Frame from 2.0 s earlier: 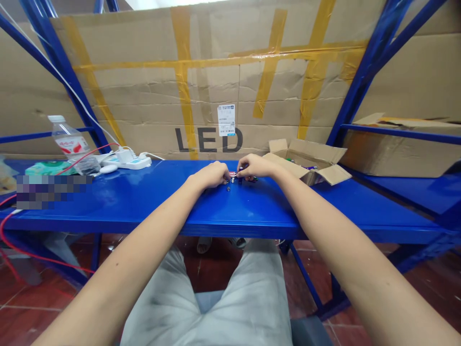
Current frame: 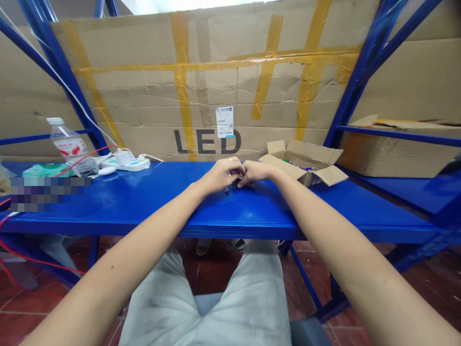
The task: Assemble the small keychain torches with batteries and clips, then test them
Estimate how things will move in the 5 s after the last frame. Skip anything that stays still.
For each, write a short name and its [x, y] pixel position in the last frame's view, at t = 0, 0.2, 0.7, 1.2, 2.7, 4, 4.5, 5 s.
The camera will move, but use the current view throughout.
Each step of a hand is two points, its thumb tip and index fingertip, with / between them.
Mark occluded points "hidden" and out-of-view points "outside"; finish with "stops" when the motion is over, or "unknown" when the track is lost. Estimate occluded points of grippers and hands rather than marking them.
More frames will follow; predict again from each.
left hand: [239, 174]/[244, 176] [232, 169]/[237, 170] [220, 177]/[226, 177] [220, 178]/[226, 179] [227, 162]/[236, 161] [236, 165]/[237, 166] [221, 169]/[226, 171] [217, 185]/[217, 186]
right hand: [240, 188]/[242, 185] [235, 182]/[241, 181] [242, 187]/[245, 185] [240, 187]/[241, 184] [238, 173]/[240, 167] [236, 173]/[239, 166] [238, 174]/[239, 167] [236, 177]/[238, 170]

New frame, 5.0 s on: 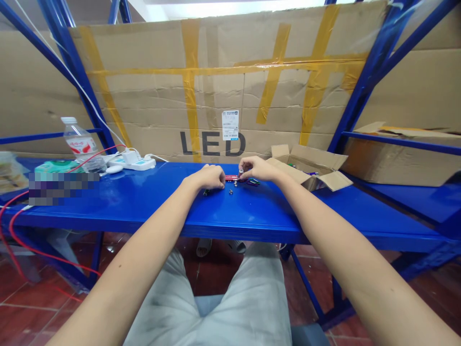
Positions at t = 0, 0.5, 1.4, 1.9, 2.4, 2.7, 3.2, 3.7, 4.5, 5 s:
small metal torch cap: [231, 192] [231, 192] [232, 188] [230, 167] [232, 166] [232, 166] hidden hidden hidden hidden
left hand: [221, 186]/[222, 187] [237, 170]/[241, 171] [231, 185]/[233, 187] [229, 169]/[228, 169] [230, 168]/[231, 169] [231, 167]/[231, 169] [231, 169]/[233, 172] [230, 168]/[232, 172] [231, 168]/[230, 172] [233, 170]/[236, 174]
right hand: [241, 179]/[242, 172] [238, 179]/[242, 171] [241, 174]/[242, 170] [235, 172]/[233, 174] [237, 168]/[237, 168] [235, 171]/[235, 167] [234, 171]/[236, 170] [235, 171]/[238, 169] [239, 169]/[238, 169] [240, 170]/[240, 175]

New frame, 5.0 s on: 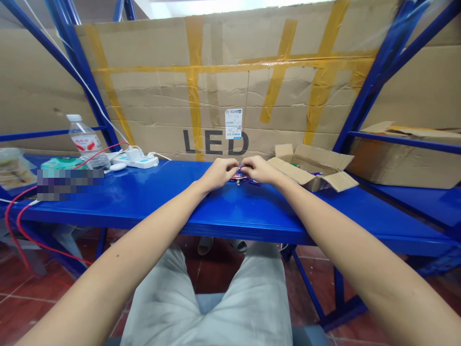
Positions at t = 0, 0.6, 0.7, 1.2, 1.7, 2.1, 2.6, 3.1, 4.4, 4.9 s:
blue-purple keychain torch: [240, 168] [242, 168] [242, 168] [241, 168] [240, 168] [238, 168] [238, 169] [231, 161] [223, 154] [233, 160]
left hand: [236, 169]/[239, 172] [240, 171]/[243, 174] [239, 171]/[242, 173] [237, 169]/[239, 173] [237, 167]/[238, 170] [238, 174]/[244, 164] [244, 181]/[236, 165] [242, 168]/[229, 163] [233, 161]/[224, 146] [239, 171]/[237, 149]
right hand: [243, 169]/[243, 174] [239, 171]/[247, 178] [238, 172]/[246, 178] [244, 174]/[244, 168] [245, 173]/[243, 168] [239, 170]/[242, 166] [241, 162]/[245, 164] [253, 185]/[252, 183] [250, 190]/[251, 186] [242, 160]/[241, 164]

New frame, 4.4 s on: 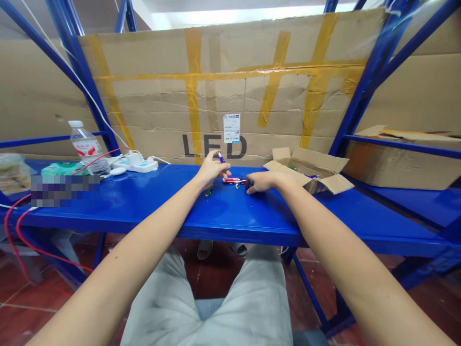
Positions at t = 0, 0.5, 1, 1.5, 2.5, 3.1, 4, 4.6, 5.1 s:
blue-purple keychain torch: [221, 159] [232, 164] [233, 165] [233, 168] [235, 170] stops
left hand: [231, 165]/[222, 151] [238, 175]/[235, 153] [237, 175]/[240, 155] [232, 174]/[244, 157] [235, 178]/[244, 162] [236, 170]/[235, 172] [236, 170]/[236, 181] [238, 173]/[238, 177] [237, 173]/[237, 176]
right hand: [248, 194]/[249, 189] [240, 164]/[239, 168] [234, 163]/[236, 169] [236, 163]/[242, 160] [239, 166]/[243, 164] [235, 169]/[241, 169] [240, 171]/[241, 173] stops

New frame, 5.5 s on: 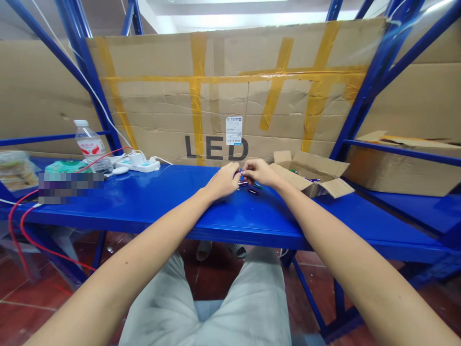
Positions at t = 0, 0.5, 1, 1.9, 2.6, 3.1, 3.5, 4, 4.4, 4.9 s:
dark purple torch barrel: [254, 192] [254, 192] [254, 192] [254, 192] [254, 192] [253, 186] [246, 169] [239, 168] stops
right hand: [241, 173]/[245, 174] [242, 175]/[244, 175] [239, 173]/[244, 174] [239, 173]/[242, 175] [250, 186]/[254, 187] [251, 185]/[252, 187] [246, 171]/[241, 168] [240, 170]/[235, 168] [241, 169]/[233, 165] [239, 175]/[234, 170]

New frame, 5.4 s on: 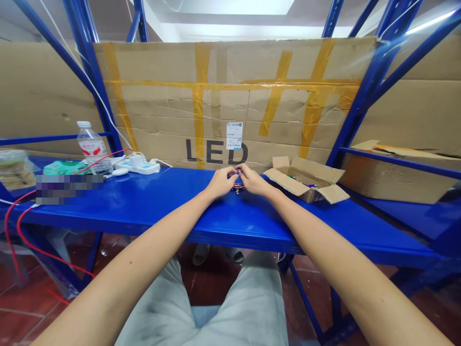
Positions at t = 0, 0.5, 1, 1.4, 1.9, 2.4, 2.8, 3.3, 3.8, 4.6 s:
right hand: [240, 173]/[234, 172] [238, 173]/[233, 169] [241, 171]/[238, 167] [237, 173]/[237, 167] [236, 175]/[236, 170] [239, 174]/[241, 176] stops

